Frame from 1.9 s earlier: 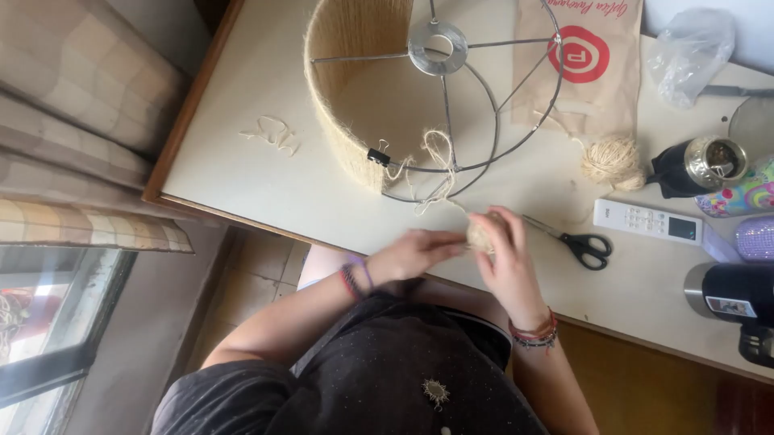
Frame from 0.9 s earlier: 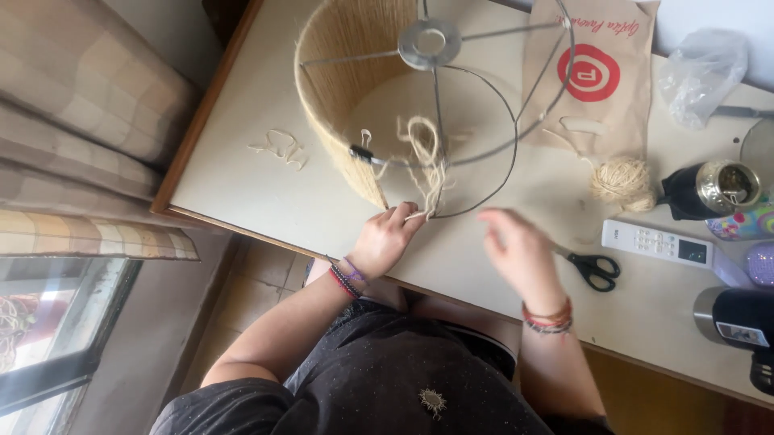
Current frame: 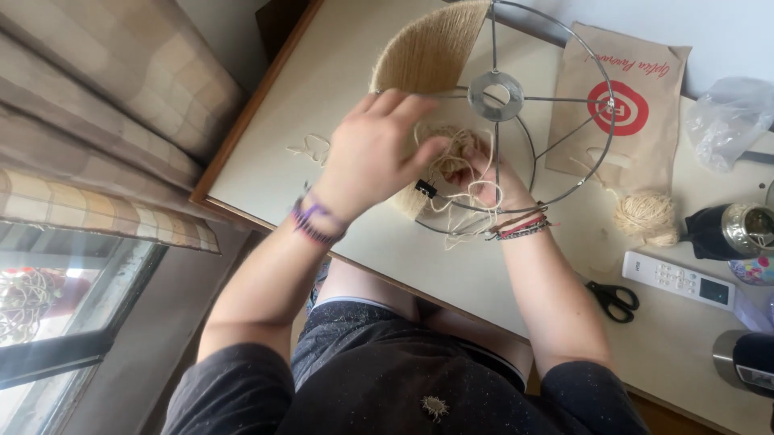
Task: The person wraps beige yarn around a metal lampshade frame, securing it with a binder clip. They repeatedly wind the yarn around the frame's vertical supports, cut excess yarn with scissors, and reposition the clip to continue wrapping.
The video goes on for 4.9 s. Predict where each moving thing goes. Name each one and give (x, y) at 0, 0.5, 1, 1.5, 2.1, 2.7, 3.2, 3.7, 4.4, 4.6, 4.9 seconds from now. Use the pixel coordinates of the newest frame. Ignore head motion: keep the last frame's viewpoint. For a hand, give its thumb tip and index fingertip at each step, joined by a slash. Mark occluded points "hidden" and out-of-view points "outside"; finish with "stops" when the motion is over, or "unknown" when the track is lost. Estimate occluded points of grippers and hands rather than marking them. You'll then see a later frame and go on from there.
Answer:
metal lampshade frame partly wrapped in yarn: (481, 118) (481, 118) (481, 118) (478, 125) (480, 102) (480, 119) (479, 126) stops
smaller beige yarn ball: (452, 152) (531, 169) (523, 290) (566, 271) (467, 194) (444, 159) (461, 153) (510, 155) (508, 275) (578, 259) (557, 260)
black binder clip: (426, 188) (426, 188) (426, 188) (426, 188) (439, 103) (419, 190) stops
left hand: (448, 137)/(432, 111) (550, 203)/(554, 128) (514, 321)/(532, 267) (434, 233)/(438, 224) (457, 220)/(451, 220) (430, 231)/(432, 233) (420, 179)/(408, 178) (514, 175)/(516, 117) (500, 285)/(493, 245) (454, 263)/(457, 255) (449, 240)/(449, 234)
right hand: (452, 142)/(449, 126) (538, 202)/(535, 201) (504, 304)/(521, 252) (562, 278)/(578, 250) (453, 224)/(491, 193) (434, 177)/(436, 129) (457, 155)/(460, 130) (499, 200)/(494, 180) (487, 291)/(502, 245) (546, 260)/(586, 233) (534, 258)/(577, 234)

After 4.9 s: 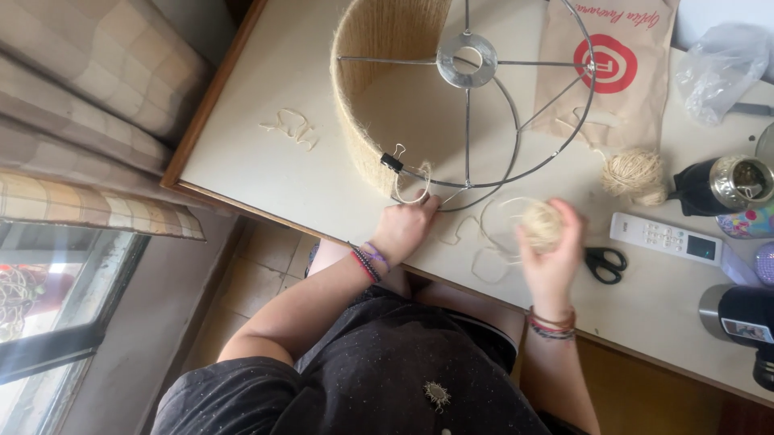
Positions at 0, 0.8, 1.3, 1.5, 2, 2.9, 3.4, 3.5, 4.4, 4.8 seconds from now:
metal lampshade frame partly wrapped in yarn: (455, 93) (445, 63) (455, 86) (463, 93) (456, 111) stops
smaller beige yarn ball: (541, 226) (457, 144) (454, 137) (450, 128) (438, 131) (509, 286) (460, 280) (457, 279) (484, 274) (494, 287)
black binder clip: (392, 162) (376, 91) (392, 159) (403, 176) stops
left hand: (433, 213)/(433, 206) (458, 192)/(443, 192) (451, 209)/(440, 212) (450, 207)/(443, 209) (429, 134)/(405, 99) (503, 305)/(529, 264) (455, 282)/(485, 256) (449, 281)/(480, 256) (477, 294)/(472, 257) (431, 277)/(437, 260)
right hand: (519, 225)/(561, 198) (444, 229)/(450, 198) (441, 149)/(445, 109) (438, 115)/(457, 101) (451, 136)/(443, 121) (484, 288)/(502, 244) (523, 280)/(517, 261) (549, 282)/(541, 270) (507, 281)/(508, 278) (523, 284)/(520, 282)

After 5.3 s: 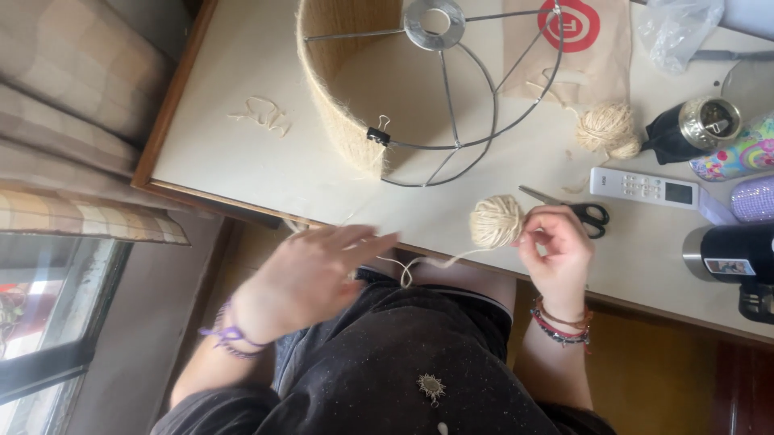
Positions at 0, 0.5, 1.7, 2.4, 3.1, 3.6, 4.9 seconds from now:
smaller beige yarn ball: (497, 222) (533, 217) (561, 211) (575, 223) (547, 229) (562, 167) (546, 151)
black binder clip: (379, 135) (379, 135) (379, 135) (379, 135) (379, 135) (379, 135) (482, 197)
left hand: (355, 281)/(394, 238) (362, 205)/(352, 215) (387, 221)/(367, 235) (392, 194)/(397, 209) (455, 218)/(459, 236) (410, 216)/(411, 213) (376, 174)/(386, 176)
right hand: (523, 230)/(528, 229) (558, 229)/(563, 229) (574, 220)/(592, 214) (592, 224)/(609, 221) (572, 225)/(577, 220) (571, 185)/(582, 178) (481, 193)/(495, 189)

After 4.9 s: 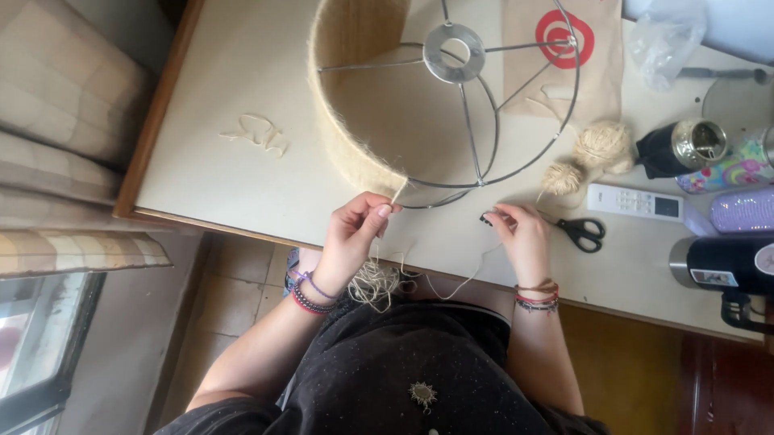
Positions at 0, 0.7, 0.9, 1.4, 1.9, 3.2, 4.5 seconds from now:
metal lampshade frame partly wrapped in yarn: (438, 89) (427, 79) (439, 82) (458, 99) (471, 92) (484, 108) (494, 94)
left hand: (389, 205)/(399, 207) (388, 218)/(397, 221) (396, 216)/(415, 226) (415, 227)/(417, 246) (413, 208)/(416, 209) (507, 78)/(451, 113) (423, 226)/(426, 232)
right hand: (485, 213)/(498, 209) (436, 190)/(426, 207) (457, 185)/(445, 208) (442, 226)/(431, 228) (454, 229)/(415, 212) (530, 122)/(501, 42) (559, 113)/(519, 50)

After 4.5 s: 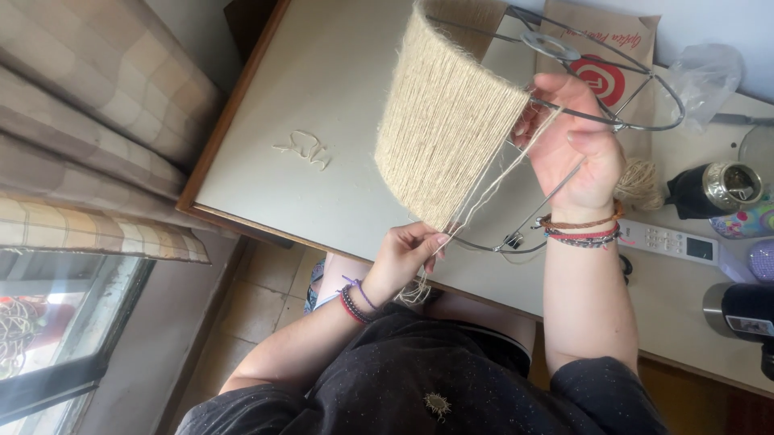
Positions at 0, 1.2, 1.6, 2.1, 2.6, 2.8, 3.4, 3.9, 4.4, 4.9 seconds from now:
metal lampshade frame partly wrapped in yarn: (518, 123) (508, 96) (514, 101) (513, 101) (508, 111) (507, 113) (509, 106) (510, 109) (515, 102) (523, 105)
left hand: (444, 239)/(447, 245) (443, 202)/(455, 208) (451, 208)/(457, 221) (451, 208)/(456, 224) (449, 216)/(459, 224) (447, 216)/(455, 226) (452, 209)/(462, 221) (452, 214)/(454, 231) (455, 210)/(464, 217) (463, 219)/(468, 225)
right hand: (573, 139)/(539, 84) (560, 301)/(536, 295) (622, 168)/(667, 136) (601, 246)/(601, 278) (603, 153)/(608, 142) (770, 47)/(722, 54) (562, 281)/(560, 297) (763, 143)/(682, 154) (630, 236)/(664, 233) (497, 192)/(486, 201)

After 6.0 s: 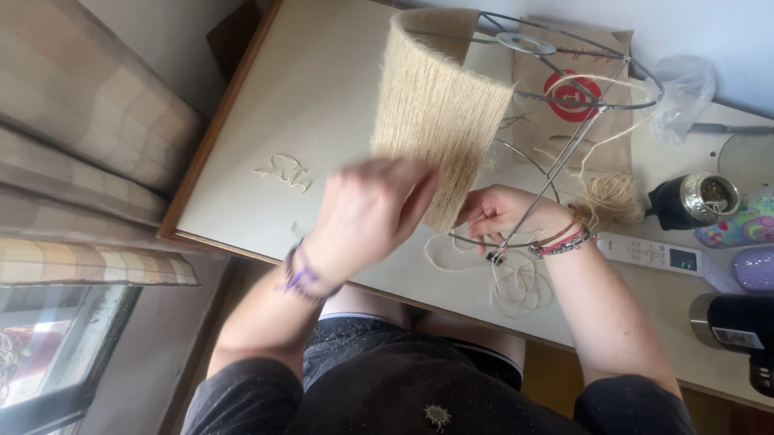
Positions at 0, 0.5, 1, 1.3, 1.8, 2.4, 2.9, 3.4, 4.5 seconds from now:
metal lampshade frame partly wrapped in yarn: (508, 123) (497, 127) (495, 130) (488, 127) (505, 122) (512, 118) (514, 121) (500, 109) (502, 107)
left hand: (434, 181)/(419, 192) (514, 108)/(484, 117) (517, 125)/(491, 154) (530, 79)/(506, 108) (476, 127)/(485, 157) (452, 236)/(453, 224) (455, 234)/(460, 239) (442, 217)/(445, 232) (455, 219)/(463, 219)
right hand: (466, 231)/(453, 226) (537, 124)/(521, 98) (527, 121)/(494, 72) (537, 154)/(529, 153) (557, 149)/(550, 149) (577, 141)/(566, 138) (509, 145)/(517, 152) (750, 316)/(701, 329) (581, 270)/(568, 276)

